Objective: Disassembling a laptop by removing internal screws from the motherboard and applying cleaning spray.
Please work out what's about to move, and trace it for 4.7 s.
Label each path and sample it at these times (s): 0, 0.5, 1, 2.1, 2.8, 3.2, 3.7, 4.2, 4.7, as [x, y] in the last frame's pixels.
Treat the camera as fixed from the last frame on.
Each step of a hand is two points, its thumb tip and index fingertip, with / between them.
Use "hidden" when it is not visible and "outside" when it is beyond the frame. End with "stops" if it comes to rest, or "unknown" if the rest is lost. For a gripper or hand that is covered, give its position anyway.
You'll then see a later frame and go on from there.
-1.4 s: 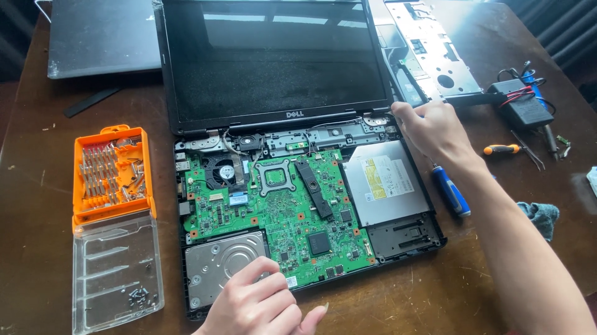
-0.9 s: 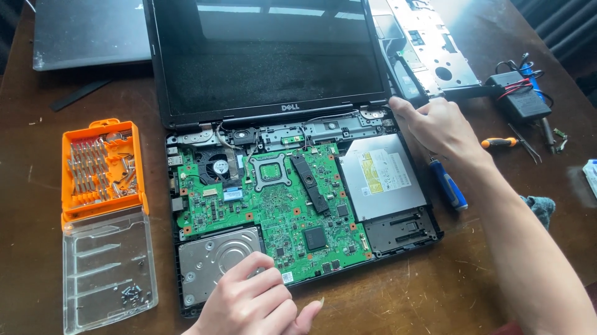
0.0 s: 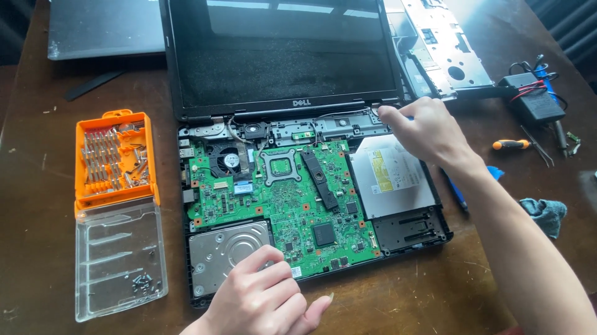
small blue spray bottle: hidden [371, 118] [357, 111] [524, 222] [436, 296] [439, 299] [434, 293] [433, 291] [476, 271]
right hand: [379, 109]/[418, 137] [341, 110]/[382, 136] [322, 100]/[366, 131] outside/[513, 228] [476, 283]/[416, 296] [494, 296]/[418, 300] [472, 287]/[414, 298] [456, 302]/[416, 298] [509, 246]/[458, 271]

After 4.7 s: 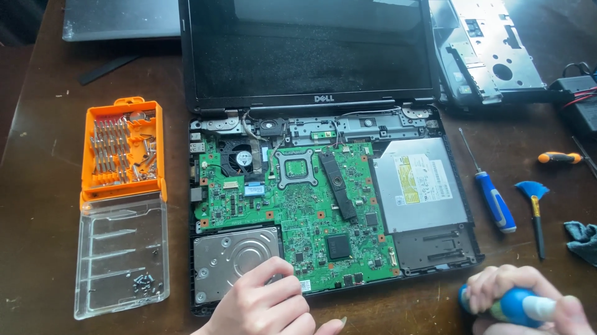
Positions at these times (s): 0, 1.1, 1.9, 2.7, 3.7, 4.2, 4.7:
small blue spray bottle: [511, 305] [520, 301] [546, 293] [515, 279] [500, 281] [500, 276] [439, 283]
left hand: [344, 318]/[287, 329] [342, 316]/[289, 327] [344, 318]/[286, 328] [342, 319]/[290, 328] [345, 318]/[299, 328] [345, 321]/[298, 328] unknown
right hand: [556, 284]/[488, 301] [549, 278]/[505, 306] outside/[526, 290] [512, 247]/[530, 289] [494, 246]/[513, 288] [496, 244]/[502, 286] [408, 276]/[426, 288]

